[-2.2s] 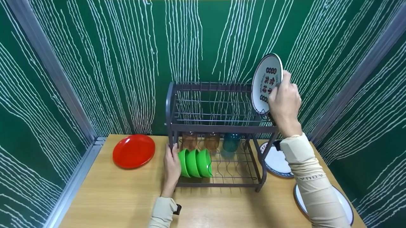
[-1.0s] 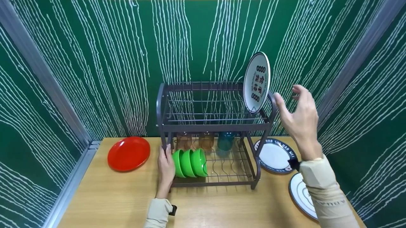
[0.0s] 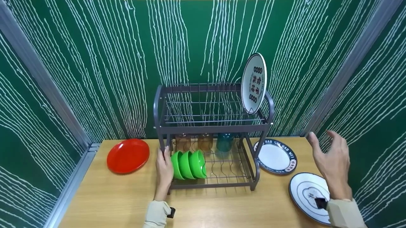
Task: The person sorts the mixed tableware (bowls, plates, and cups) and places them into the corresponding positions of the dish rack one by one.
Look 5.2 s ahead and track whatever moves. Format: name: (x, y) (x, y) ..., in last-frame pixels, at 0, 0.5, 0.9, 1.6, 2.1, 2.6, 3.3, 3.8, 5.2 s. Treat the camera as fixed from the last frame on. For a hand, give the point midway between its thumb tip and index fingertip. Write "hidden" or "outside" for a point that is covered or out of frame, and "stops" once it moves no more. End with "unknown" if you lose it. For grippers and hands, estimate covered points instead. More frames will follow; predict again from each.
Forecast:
white plate with flower outline and thin blue rim: (314, 198) (314, 198) (314, 198) (314, 198) (318, 198) (318, 197) (315, 197) (310, 193) (266, 201)
left hand: (176, 148) (176, 148) (176, 148) (177, 149) (177, 149) (177, 148) (170, 152) (175, 160) (251, 200)
right hand: (329, 132) (341, 156) (345, 168) (345, 189) (349, 203) (353, 200) (351, 197) (347, 189) (296, 182)

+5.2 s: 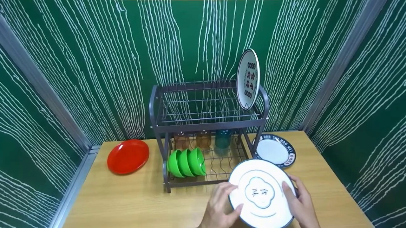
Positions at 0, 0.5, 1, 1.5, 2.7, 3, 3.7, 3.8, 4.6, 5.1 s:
white plate with flower outline and thin blue rim: (261, 193) (254, 194) (253, 192) (252, 189) (242, 153) (237, 140) (237, 104) (236, 101) (243, 84) (242, 80)
left hand: (248, 194) (264, 218) (263, 218) (259, 209) (248, 177) (243, 163) (244, 126) (243, 121) (250, 95) (251, 87)
right hand: (294, 175) (285, 171) (286, 167) (290, 163) (279, 165) (280, 164) (296, 160) (299, 159) (305, 159) (304, 159)

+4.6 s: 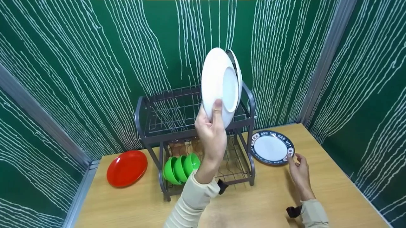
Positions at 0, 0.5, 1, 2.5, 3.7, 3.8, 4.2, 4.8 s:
white plate with flower outline and thin blue rim: (220, 87) (221, 83) (220, 78) stops
left hand: (226, 98) (229, 89) (232, 84) (242, 74) (246, 84) (246, 84) (247, 80) (240, 84)
right hand: (303, 152) (302, 153) (302, 153) (296, 157) stops

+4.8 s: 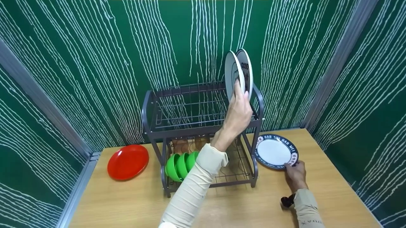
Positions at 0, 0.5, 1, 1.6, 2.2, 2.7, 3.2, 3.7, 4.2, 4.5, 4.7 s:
white plate with dark blue lettered border: (275, 152) (276, 152) (276, 152) (281, 155) (284, 158) (290, 160) (294, 160) (296, 164) (294, 168) (288, 171) (286, 172)
left hand: (251, 85) (252, 83) (252, 82) (253, 80) (252, 82) (255, 97) (262, 119) (272, 141) (282, 165) (292, 189) (291, 197)
right hand: (300, 162) (299, 161) (300, 161) (311, 160) (319, 161) (326, 164) (331, 163) (338, 164) (334, 164) (330, 164) (329, 163)

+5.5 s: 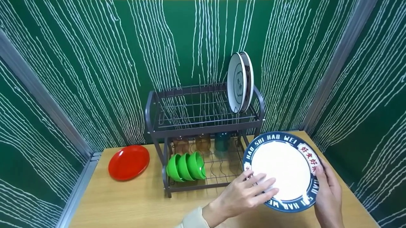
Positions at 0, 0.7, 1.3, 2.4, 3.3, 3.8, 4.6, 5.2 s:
white plate with dark blue lettered border: (282, 172) (282, 168) (279, 160) (241, 107) (231, 91) (229, 88) (227, 82) (232, 77)
left hand: (281, 191) (279, 189) (277, 184) (247, 136) (240, 114) (240, 108) (243, 96) (251, 87)
right hand: (328, 159) (332, 160) (317, 163) (278, 154) (265, 142) (264, 142) stops

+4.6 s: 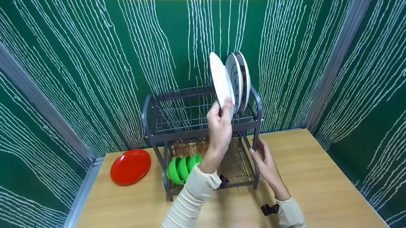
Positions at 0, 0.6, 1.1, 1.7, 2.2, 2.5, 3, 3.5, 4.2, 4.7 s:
left hand: (239, 97) (246, 88) (241, 86) (238, 79) (244, 77) (248, 77) (240, 78) (212, 88) (165, 117) (143, 134)

